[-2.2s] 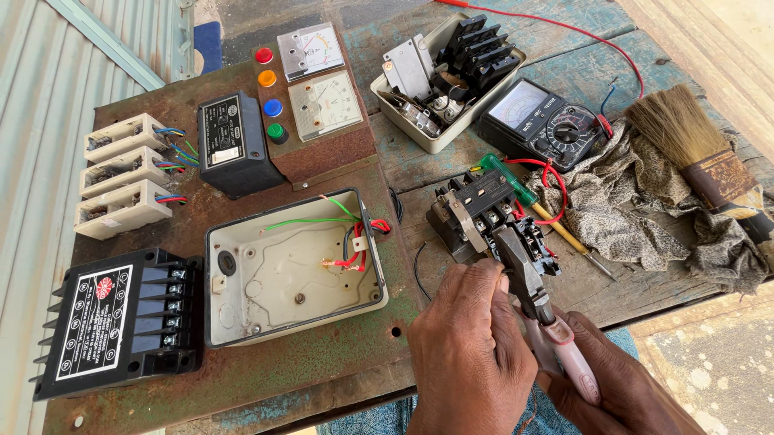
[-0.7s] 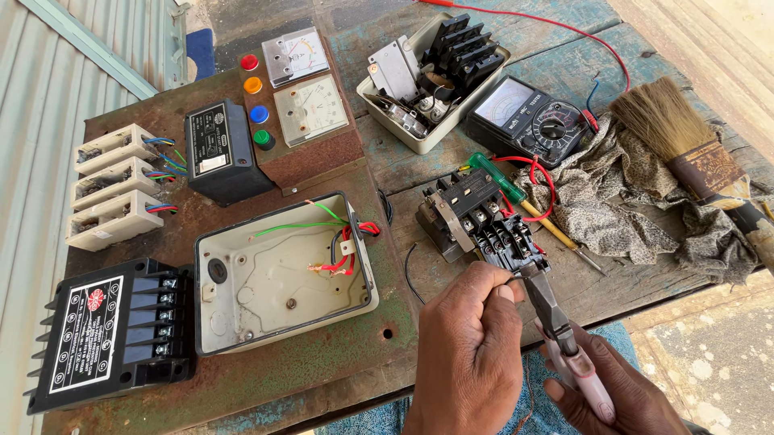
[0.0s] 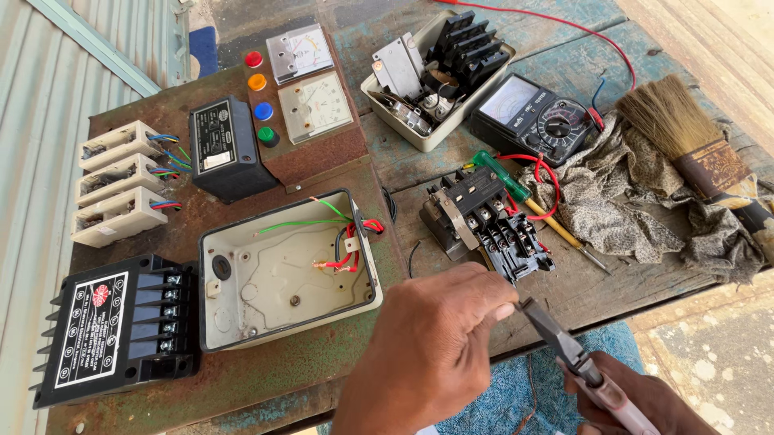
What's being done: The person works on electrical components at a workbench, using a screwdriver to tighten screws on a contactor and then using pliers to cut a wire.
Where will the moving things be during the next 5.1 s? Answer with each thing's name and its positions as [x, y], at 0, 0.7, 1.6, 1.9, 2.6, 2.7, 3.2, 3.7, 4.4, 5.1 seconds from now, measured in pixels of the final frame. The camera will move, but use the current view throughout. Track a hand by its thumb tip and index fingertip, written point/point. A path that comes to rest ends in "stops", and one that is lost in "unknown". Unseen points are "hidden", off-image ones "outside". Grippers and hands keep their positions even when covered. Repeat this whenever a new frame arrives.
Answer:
pink-handled pliers: [595, 381] [553, 346] [556, 339] [560, 359] [631, 314] [657, 294] [636, 295] [562, 348] [561, 346] [581, 348]
thin black wire with stripped end: [518, 307] [507, 279] hidden hidden [512, 307] [511, 303] [525, 289] [530, 285] hidden hidden
left hand: [493, 309]/[505, 302] [494, 278]/[499, 284] [509, 284]/[508, 291] [538, 296]/[542, 281] [489, 307]/[495, 333] [494, 306]/[501, 328] [514, 290]/[528, 293] [520, 290]/[528, 289] [524, 302]/[529, 291] [544, 309]/[554, 320]
right hand: [596, 373]/[570, 379] [555, 388]/[541, 345] [544, 394]/[534, 327] [570, 300]/[544, 283] [624, 207]/[603, 241] [705, 201]/[635, 215] [624, 329]/[574, 295] [556, 411]/[550, 326] [540, 388]/[535, 306] [552, 352]/[568, 295]

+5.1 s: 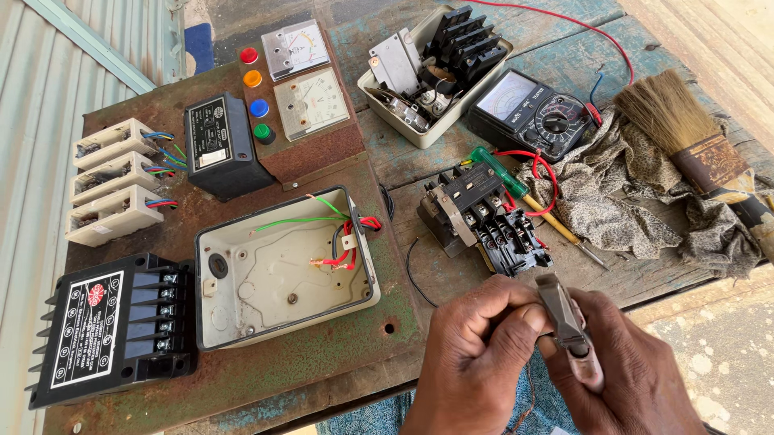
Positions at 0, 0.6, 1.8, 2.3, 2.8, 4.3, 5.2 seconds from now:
pink-handled pliers: [578, 347] [559, 354] [617, 171] [638, 222] stops
thin black wire with stripped end: hidden hidden [533, 345] [537, 346] [544, 329] [536, 329] [528, 355]
left hand: [542, 308]/[551, 318] [530, 298]/[522, 303] [528, 313]/[539, 342] [529, 315]/[527, 330] [540, 328]/[530, 327] [521, 322]/[516, 327] [518, 320]/[512, 331]
right hand: [550, 351]/[565, 294] [565, 367]/[543, 310] [578, 174]/[631, 164] [558, 333]/[563, 292] [583, 297]/[569, 354] [584, 333]/[562, 341] [540, 348]/[559, 318]

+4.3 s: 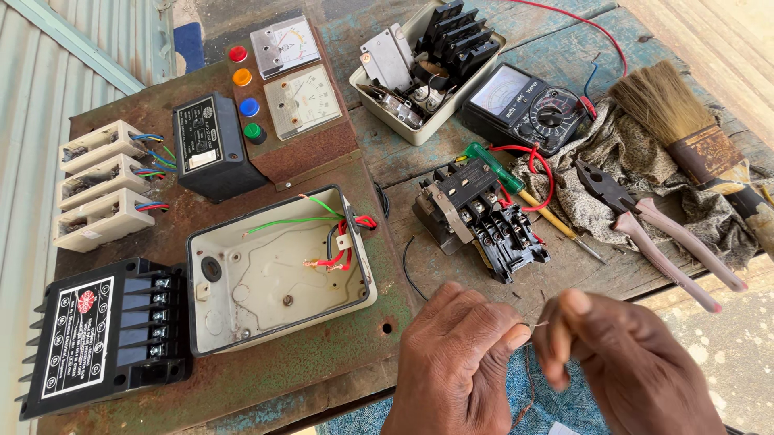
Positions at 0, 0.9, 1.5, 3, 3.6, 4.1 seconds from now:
thin black wire with stripped end: [535, 327] [527, 355] [516, 299] [529, 318] [520, 298] [510, 362]
left hand: [519, 321]/[513, 326] [515, 320]/[510, 331] [502, 300]/[500, 304] [523, 314]/[513, 317] [571, 429]/[561, 409] [509, 317]/[488, 264]
right hand: [582, 331]/[561, 339] [539, 347]/[558, 316] [540, 290]/[538, 326] [566, 300]/[560, 343] [548, 249]/[505, 258] [515, 293]/[491, 281]

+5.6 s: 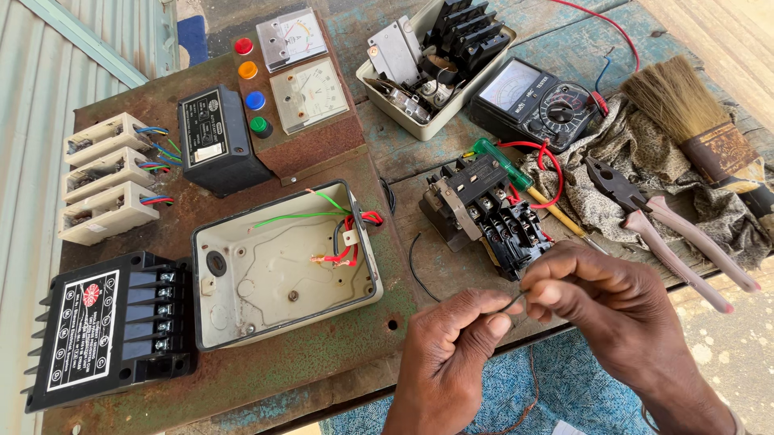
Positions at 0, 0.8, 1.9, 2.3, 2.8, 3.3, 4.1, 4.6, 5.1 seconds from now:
pink-handled pliers: [647, 214] [647, 214] [647, 214] [647, 214] [647, 214] [647, 214] [647, 214] [689, 219] [611, 304]
thin black wire with stripped end: [510, 303] [516, 286] [531, 292] [513, 291] [513, 292] [508, 283] [493, 275] [463, 295] [518, 270]
left hand: [506, 317]/[516, 306] [509, 293]/[509, 290] [524, 296]/[529, 294] [502, 292]/[505, 292] [495, 299]/[505, 292] [497, 287]/[499, 283] [486, 277]/[486, 284] [492, 273]/[499, 278] [504, 274]/[513, 261]
right hand: [541, 293]/[525, 290] [531, 282]/[528, 298] [569, 276]/[547, 278] [526, 317]/[520, 275] [568, 283]/[560, 283] [532, 301]/[548, 247] [635, 262]/[683, 211] [675, 262]/[678, 238] [594, 366]/[575, 302]

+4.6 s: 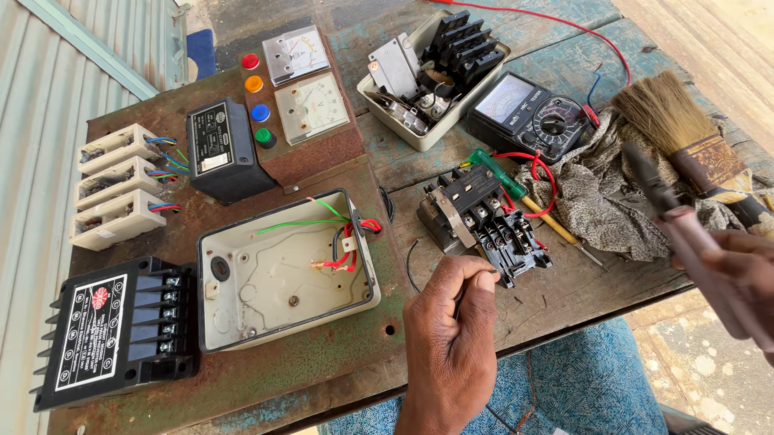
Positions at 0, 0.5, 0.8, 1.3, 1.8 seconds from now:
pink-handled pliers: [680, 224] [595, 299] [555, 317] [544, 320] [547, 323]
thin black wire with stripped end: [461, 296] [513, 271] [515, 270] [510, 271] hidden
left hand: [488, 274]/[495, 279] [499, 275]/[508, 263] [503, 279]/[508, 262] stops
right hand: [673, 268]/[676, 244] [591, 368]/[572, 306] [550, 382]/[543, 316] [539, 380]/[536, 302] [529, 360]/[536, 329]

